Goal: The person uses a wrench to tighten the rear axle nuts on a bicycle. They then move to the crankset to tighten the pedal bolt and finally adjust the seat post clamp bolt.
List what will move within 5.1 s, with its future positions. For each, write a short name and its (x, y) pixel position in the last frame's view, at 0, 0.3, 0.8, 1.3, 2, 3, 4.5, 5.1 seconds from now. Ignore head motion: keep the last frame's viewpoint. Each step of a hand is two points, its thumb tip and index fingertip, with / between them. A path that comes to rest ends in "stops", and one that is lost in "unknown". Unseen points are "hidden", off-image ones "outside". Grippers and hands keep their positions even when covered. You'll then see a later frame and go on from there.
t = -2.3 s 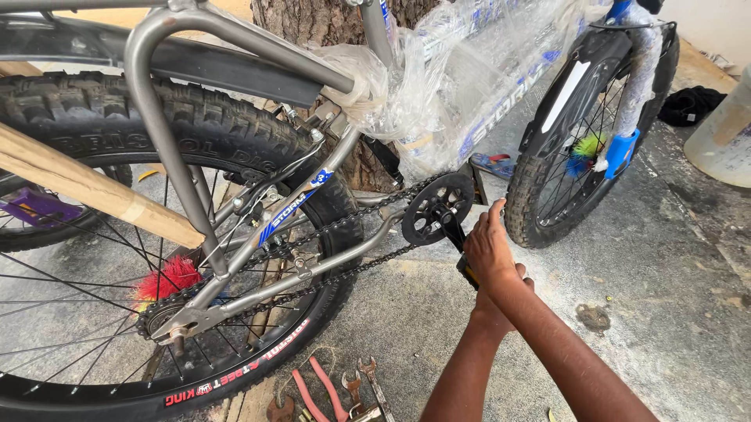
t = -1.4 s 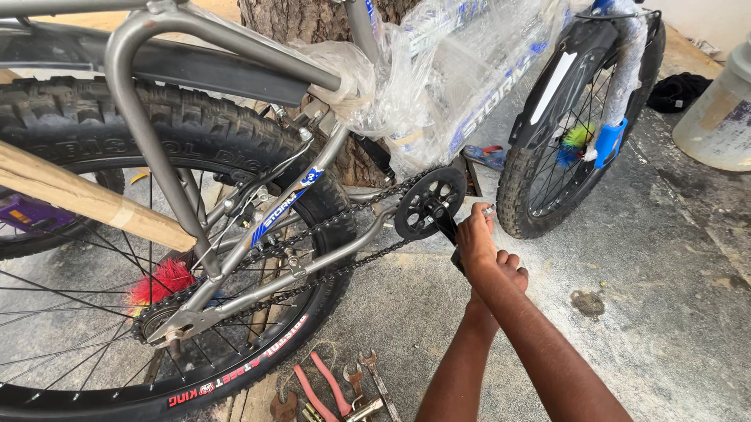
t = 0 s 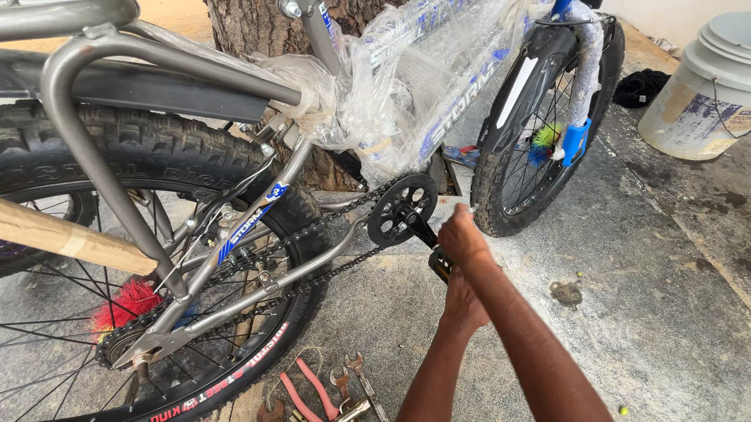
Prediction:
silver open-end wrench: hidden (457, 241) (519, 299) (463, 236) (468, 239) (536, 223) (361, 80) (351, 53)
black bicycle pedal: (442, 265) (453, 262) (454, 257) (457, 261) (454, 260) (461, 265) stops
left hand: (505, 280)/(492, 262) (495, 296)/(490, 283) (498, 291)/(497, 274) (504, 296)/(501, 279) (497, 295)/(500, 294) (442, 317)/(445, 320) (224, 74)/(236, 66) outside
right hand: (455, 246)/(456, 238) (472, 236)/(462, 234) (522, 307)/(528, 307) (488, 234)/(474, 229) (476, 236)/(470, 234) (555, 231)/(564, 230) (387, 93)/(401, 81) (363, 60)/(358, 85)

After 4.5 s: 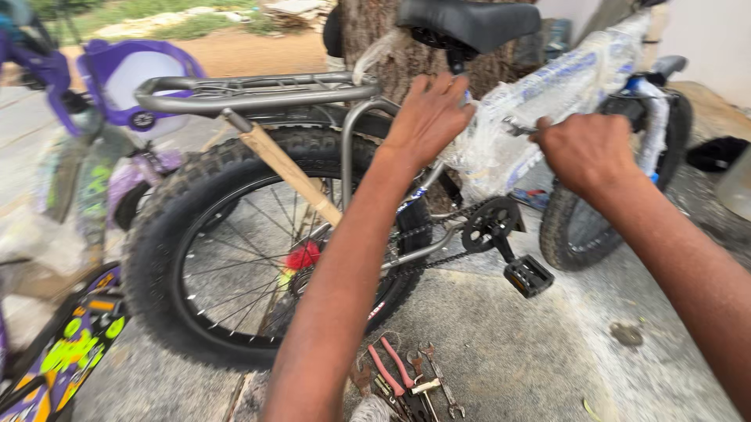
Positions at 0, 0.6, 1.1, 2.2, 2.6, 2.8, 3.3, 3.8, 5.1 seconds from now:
silver open-end wrench: (523, 130) (509, 113) (514, 106) (507, 92) (508, 91) (509, 91) (505, 90) (506, 86) (508, 85)
left hand: (454, 118)/(460, 114) (493, 66)/(491, 67) (467, 66)/(473, 64) (473, 58)/(477, 47) (474, 66)/(480, 43) (475, 66)/(479, 43) (473, 68)/(479, 45) (474, 71)/(481, 48) (477, 73)/(480, 52)
right hand: (541, 140)/(548, 134) (517, 118)/(507, 133) (520, 113)/(508, 124) (510, 97)/(500, 106) (510, 97)/(500, 103) (511, 96)/(500, 103) (508, 93)/(499, 100) (512, 87)/(502, 97) (514, 84)/(507, 93)

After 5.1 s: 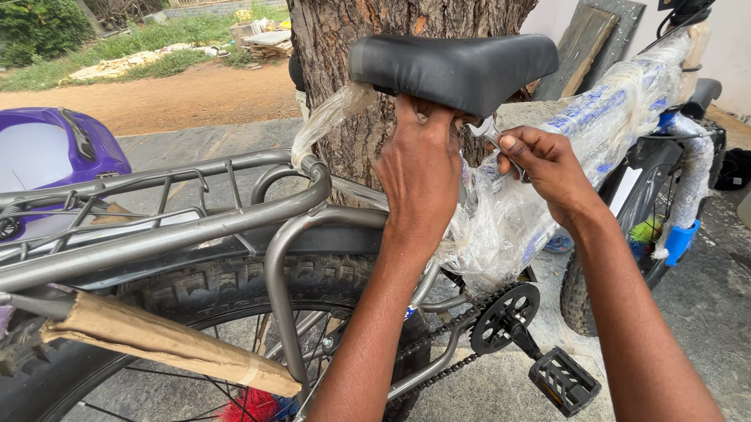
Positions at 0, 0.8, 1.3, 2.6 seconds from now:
left hand: (452, 133)/(454, 103) (455, 130)/(453, 114) (455, 135)/(455, 119) (452, 125)/(454, 112)
right hand: (504, 139)/(493, 148) (506, 127)/(499, 135) (506, 124)/(503, 131) (485, 137)/(486, 139)

